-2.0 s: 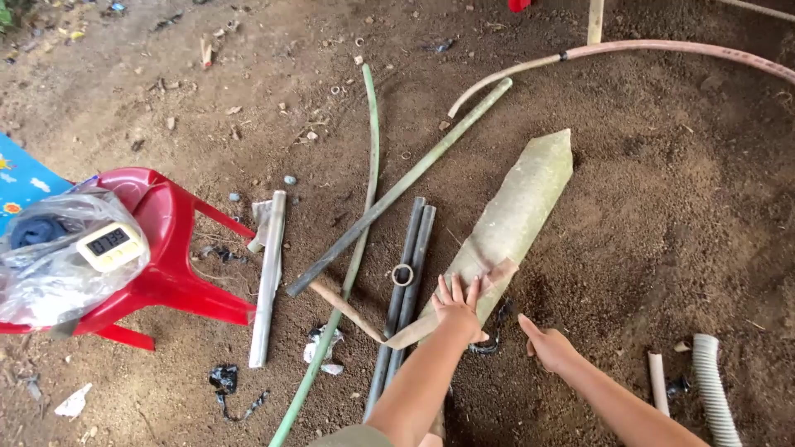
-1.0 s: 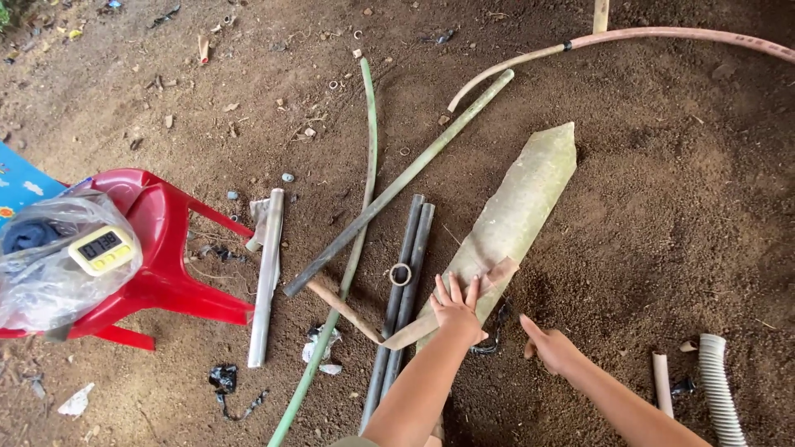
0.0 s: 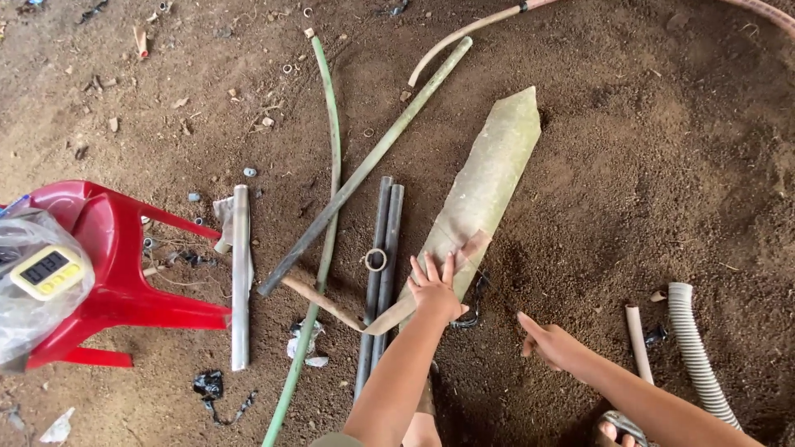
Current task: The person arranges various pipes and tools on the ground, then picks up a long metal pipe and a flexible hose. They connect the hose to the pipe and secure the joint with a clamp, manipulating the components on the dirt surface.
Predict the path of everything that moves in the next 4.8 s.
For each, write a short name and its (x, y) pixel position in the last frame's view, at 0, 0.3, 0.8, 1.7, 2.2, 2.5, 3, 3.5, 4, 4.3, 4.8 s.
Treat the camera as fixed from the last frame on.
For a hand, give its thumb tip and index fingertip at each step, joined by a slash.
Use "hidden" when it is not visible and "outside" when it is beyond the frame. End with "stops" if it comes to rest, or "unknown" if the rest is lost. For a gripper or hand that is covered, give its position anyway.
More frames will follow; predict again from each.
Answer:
thin-bladed hand saw: (489, 283) (481, 274) (490, 282) (493, 284) (459, 247) (489, 282) (460, 251) (477, 266) (479, 268) (481, 272) (456, 244)
right hand: (523, 318)/(525, 362) (513, 306)/(517, 345) (521, 315)/(525, 358) (525, 323)/(524, 368) (484, 276)/(483, 317) (520, 317)/(522, 359) (486, 285)/(488, 319) (505, 300)/(509, 337) (507, 304)/(511, 341) (512, 306)/(514, 343) (485, 276)/(486, 310)

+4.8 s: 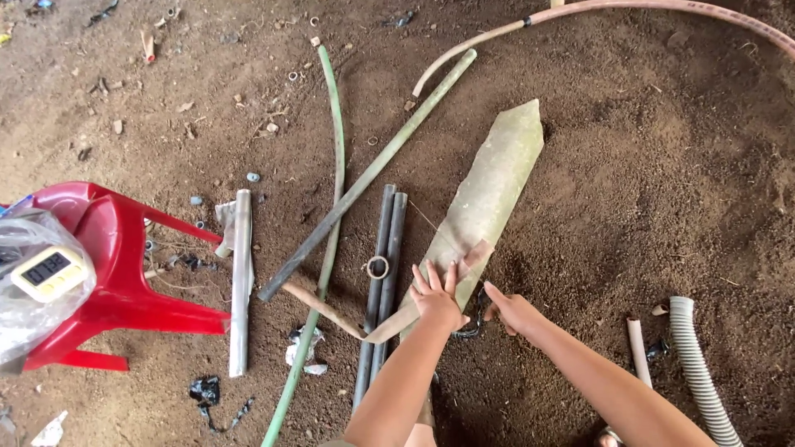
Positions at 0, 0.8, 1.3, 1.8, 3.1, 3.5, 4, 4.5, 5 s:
thin-bladed hand saw: (460, 253) (502, 303) (468, 260) (498, 295) (473, 268) (498, 293) (478, 275) (468, 263) (491, 296)
right hand: (488, 286)/(487, 321) (535, 345)/(533, 396) (495, 292)/(495, 330) (528, 335)/(526, 385) (498, 302)/(500, 340) (531, 332)/(527, 378) (507, 310)/(506, 348) (497, 295)/(494, 334) (523, 334)/(527, 377)

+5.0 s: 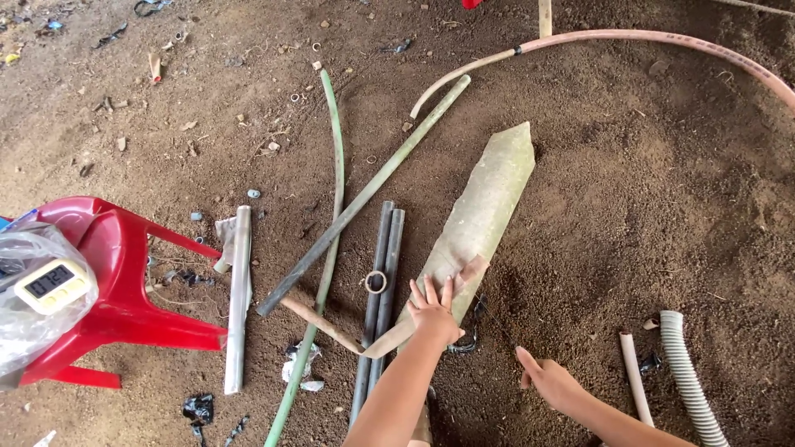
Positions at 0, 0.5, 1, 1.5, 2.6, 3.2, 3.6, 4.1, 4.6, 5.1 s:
thin-bladed hand saw: (488, 313) (473, 294) (475, 299) (490, 311) (466, 285) (488, 306) (467, 282) (487, 306) (482, 299) (458, 278)
right hand: (520, 351)/(525, 395) (502, 327)/(506, 367) (503, 332)/(506, 371) (524, 348)/(531, 391) (498, 317)/(503, 353) (520, 340)/(522, 384) (495, 313)/(495, 353) (516, 340)/(522, 383) (513, 333)/(518, 370) (483, 309)/(487, 345)

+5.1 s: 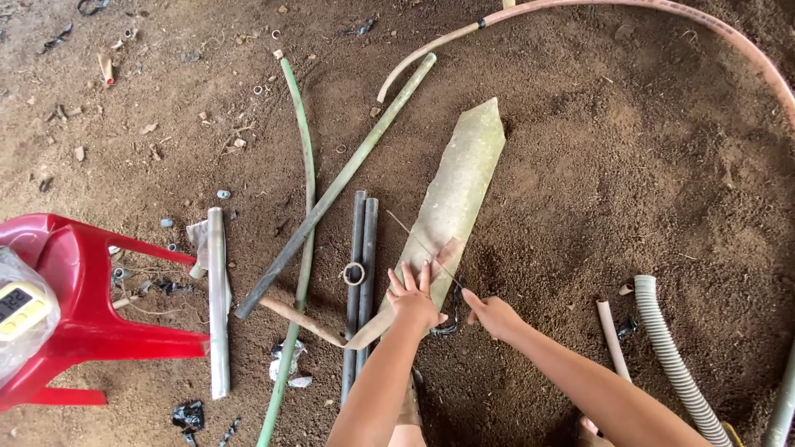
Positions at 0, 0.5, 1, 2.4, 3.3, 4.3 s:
thin-bladed hand saw: (439, 263) (464, 286) (446, 273) (487, 294) (474, 305) (462, 294)
right hand: (464, 293)/(471, 327) (497, 316)/(504, 355) (477, 301)/(484, 338) (531, 326)/(540, 365) (510, 343)/(508, 378) (495, 330)/(492, 371)

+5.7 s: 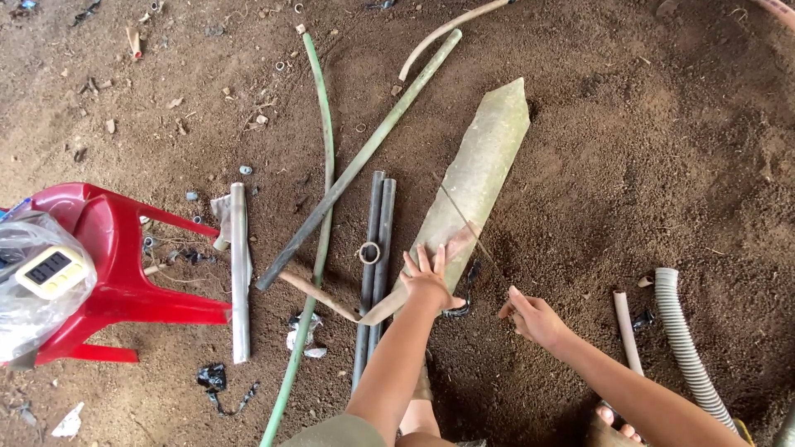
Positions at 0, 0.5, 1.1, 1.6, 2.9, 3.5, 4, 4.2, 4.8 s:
thin-bladed hand saw: (486, 253) (479, 272) (482, 264) (481, 263) (483, 283) (472, 254) (493, 280) (501, 282) (487, 279)
right hand: (512, 288)/(502, 320) (504, 309)/(503, 338) (510, 298)/(504, 325) (509, 300)/(508, 332) (507, 321)/(511, 355) (498, 284)/(503, 324) (522, 315)/(526, 352) (536, 322)/(538, 360) (517, 317)/(530, 352)

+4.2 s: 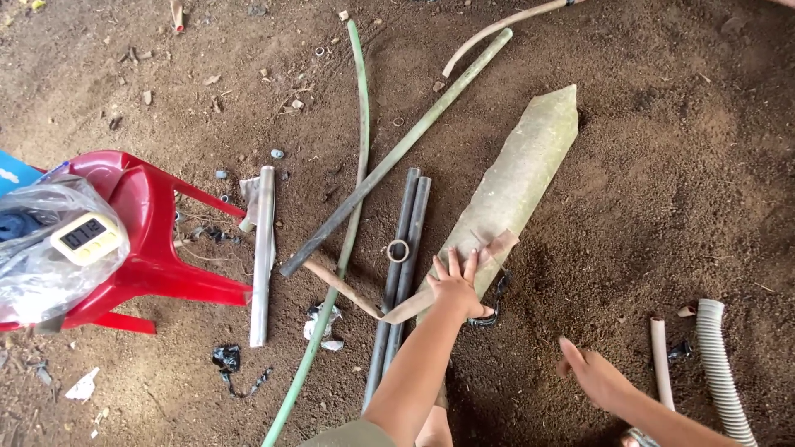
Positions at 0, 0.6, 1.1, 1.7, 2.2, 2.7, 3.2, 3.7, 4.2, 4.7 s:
thin-bladed hand saw: (529, 298) (514, 293) (491, 256) (527, 304) (499, 275) (526, 287) (502, 270) (500, 273) (517, 303) (493, 266)
right hand: (563, 343)/(560, 382) (543, 335)/(553, 374) (520, 285)/(521, 326) (561, 355)/(565, 394) (526, 314)/(542, 351) (555, 330)/(561, 366) (527, 309)/(538, 346) (524, 312)/(534, 351) (540, 342)/(554, 367) (515, 301)/(526, 330)

